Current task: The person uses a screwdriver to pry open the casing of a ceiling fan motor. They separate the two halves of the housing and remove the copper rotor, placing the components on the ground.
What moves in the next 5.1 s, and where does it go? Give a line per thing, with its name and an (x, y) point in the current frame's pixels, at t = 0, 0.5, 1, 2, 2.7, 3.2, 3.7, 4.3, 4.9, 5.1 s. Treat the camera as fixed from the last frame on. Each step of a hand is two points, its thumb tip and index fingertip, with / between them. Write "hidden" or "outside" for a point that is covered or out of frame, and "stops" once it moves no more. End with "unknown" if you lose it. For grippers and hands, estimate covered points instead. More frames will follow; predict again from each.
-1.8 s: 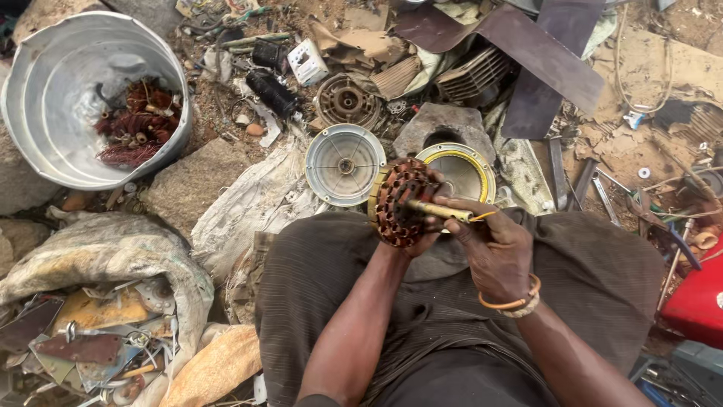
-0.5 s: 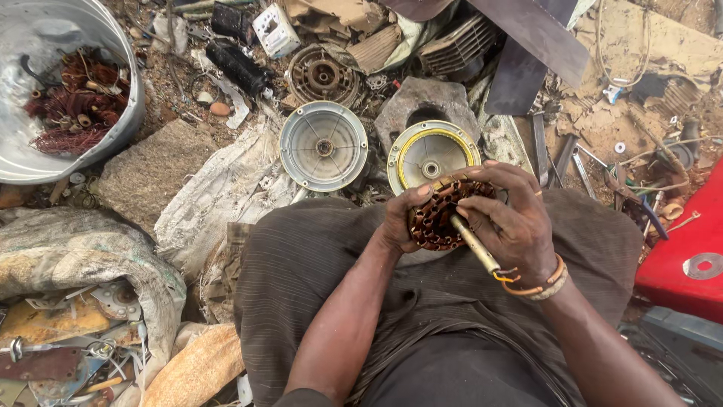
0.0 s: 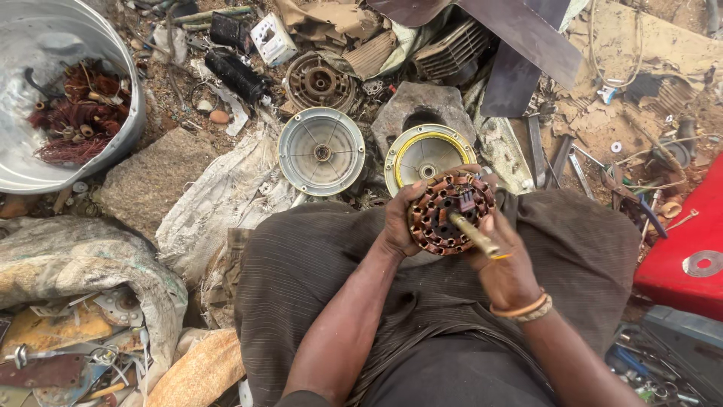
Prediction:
copper-wound motor rotor with shaft: (451, 213) (482, 220) (487, 223) (485, 225) (479, 223) (494, 249) (478, 254) (478, 246) (476, 240) (477, 238)
left hand: (420, 185)/(478, 167) (471, 213)/(469, 197) (475, 215)/(470, 201) (482, 222)/(464, 196) (461, 214)/(450, 185) (447, 237)/(471, 182) (423, 212)/(448, 179) (423, 248)/(436, 234) (437, 242)/(446, 229) (433, 237)/(443, 231)
right hand: (485, 224)/(488, 189) (493, 232)/(501, 197) (497, 239)/(503, 205) (497, 242)/(504, 207) (497, 240)/(500, 200) (487, 283)/(525, 242) (472, 264)/(498, 231) (484, 270)/(522, 222) (517, 229)/(511, 210) (520, 224)/(508, 210)

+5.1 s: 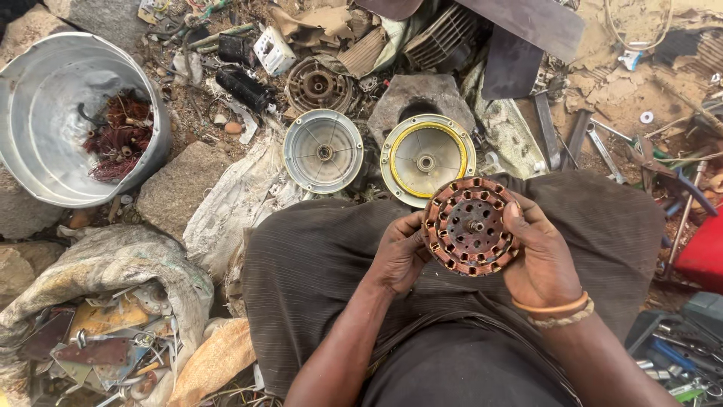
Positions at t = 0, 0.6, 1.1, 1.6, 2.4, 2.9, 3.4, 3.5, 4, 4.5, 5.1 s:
copper-wound motor rotor with shaft: (472, 226) (470, 226) (471, 224) (471, 224) (476, 204) (483, 191) (484, 184) stops
left hand: (428, 227)/(440, 220) (429, 222)/(437, 217) (430, 216)/(438, 212) (430, 215)/(438, 210) (435, 193)/(441, 190) (442, 178)/(452, 178) (438, 171)/(445, 161) (430, 160)/(443, 151) (465, 165)/(458, 145) (457, 170)/(458, 145) (466, 170)/(457, 165)
right hand: (514, 209)/(505, 195) (513, 210)/(505, 195) (516, 208)/(510, 195) (514, 212)/(510, 197) (518, 185)/(504, 182) (527, 174)/(505, 159) (530, 169)/(521, 161) (535, 165)/(528, 155) (528, 181)/(536, 154) stops

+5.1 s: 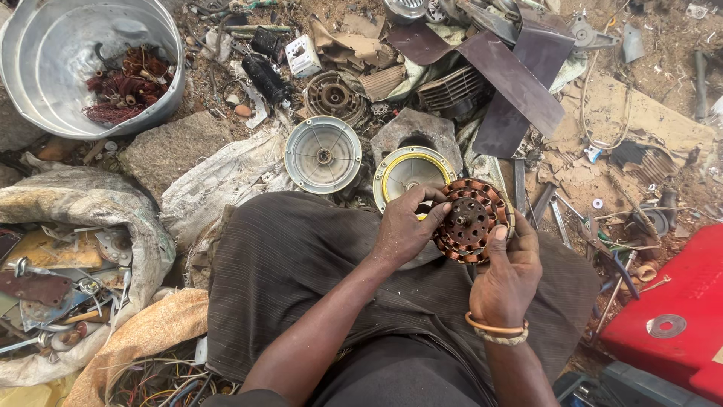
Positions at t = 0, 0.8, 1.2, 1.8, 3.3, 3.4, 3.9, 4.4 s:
copper-wound motor rotor with shaft: (469, 220) (468, 221) (454, 226) (453, 229) (267, 155) (258, 163) (254, 158) (254, 158)
cream motor housing half: (413, 183) (413, 183) (413, 183) (413, 183) (413, 183) (413, 183) (422, 181) (470, 186)
left hand: (450, 206)/(443, 201) (441, 213)/(435, 211) (438, 211)/(438, 191) (436, 217)/(436, 200) (270, 158)/(255, 157) (257, 162)/(247, 162) (354, 146)/(348, 152) (371, 179)/(371, 175)
right hand: (500, 230)/(510, 210) (500, 232)/(507, 212) (497, 232)/(492, 214) (505, 223)/(473, 210) (469, 226)/(472, 224) (442, 236)/(452, 228) (401, 212)/(417, 202) (505, 168)/(504, 158)

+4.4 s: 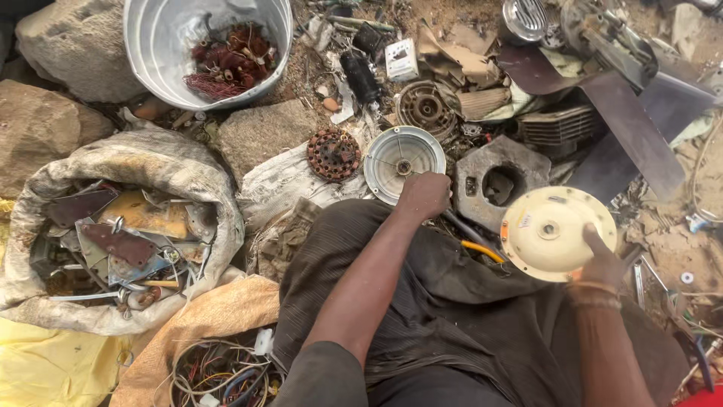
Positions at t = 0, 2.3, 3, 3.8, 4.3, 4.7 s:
cream motor housing half: (557, 233) (494, 204) (494, 204) (494, 204) (509, 202) (518, 190)
right hand: (598, 221)/(595, 208) (478, 302)/(481, 286) (489, 297)/(492, 285) (471, 287)/(479, 274) (528, 224)/(530, 213) (554, 161)/(570, 152)

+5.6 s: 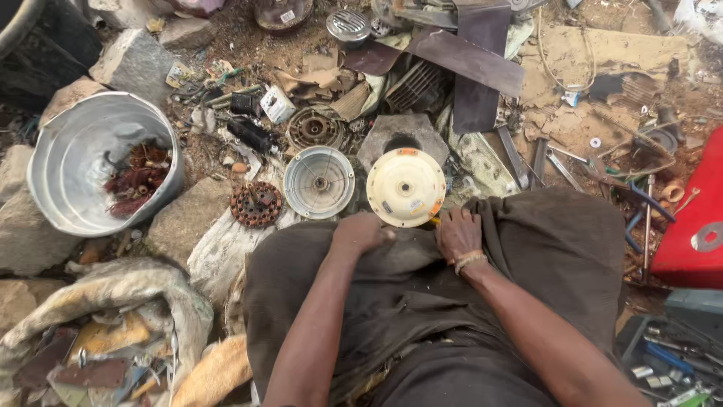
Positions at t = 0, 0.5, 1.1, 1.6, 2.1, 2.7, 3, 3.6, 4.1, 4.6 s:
yellow-handled pliers: (435, 220) (415, 228) (414, 242) (429, 260) (432, 269) (434, 269) (435, 268) (437, 268) (444, 261) (445, 260)
handful of small scrap bits: hidden hidden hidden hidden hidden (519, 188) (529, 178) (494, 177) (469, 176) (477, 173)
left hand: (391, 232)/(379, 226) (427, 263)/(396, 256) (402, 211)/(390, 206) (436, 264)/(428, 248) (433, 248)/(423, 242) (432, 246)/(424, 240) (433, 246)/(427, 238) (434, 244)/(426, 239) (437, 243)/(430, 238) (440, 241)/(433, 234)
right hand: (428, 217)/(439, 209) (422, 230)/(432, 219) (423, 259)/(426, 243) (517, 189)/(510, 172) (487, 183)/(475, 173) (503, 176)/(502, 171) (522, 147)/(524, 147) (520, 195)/(551, 187) (460, 181)/(472, 181) (471, 173)/(477, 184)

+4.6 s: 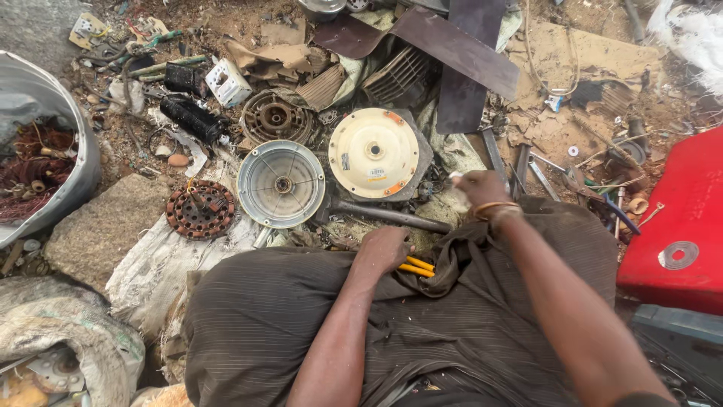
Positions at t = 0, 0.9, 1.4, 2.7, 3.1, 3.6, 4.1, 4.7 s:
yellow-handled pliers: (417, 267) (401, 232) stops
blue and black screwdriver: hidden hidden hidden hidden hidden (488, 205) (447, 181) (431, 177)
handful of small scrap bits: (456, 177) (429, 267) hidden hidden hidden hidden hidden hidden
left hand: (414, 248)/(406, 239) (412, 238)/(434, 255) outside (336, 207)/(330, 204) (337, 201)/(333, 198) (383, 195)/(390, 174) (389, 202)/(414, 176) (392, 204)/(415, 176)
right hand: (451, 177)/(455, 189) (471, 265)/(463, 254) (451, 257)/(445, 246) (523, 189)/(529, 188) (510, 190)/(519, 189) (489, 206)/(487, 181) (445, 189)/(457, 170) (422, 180)/(463, 172)

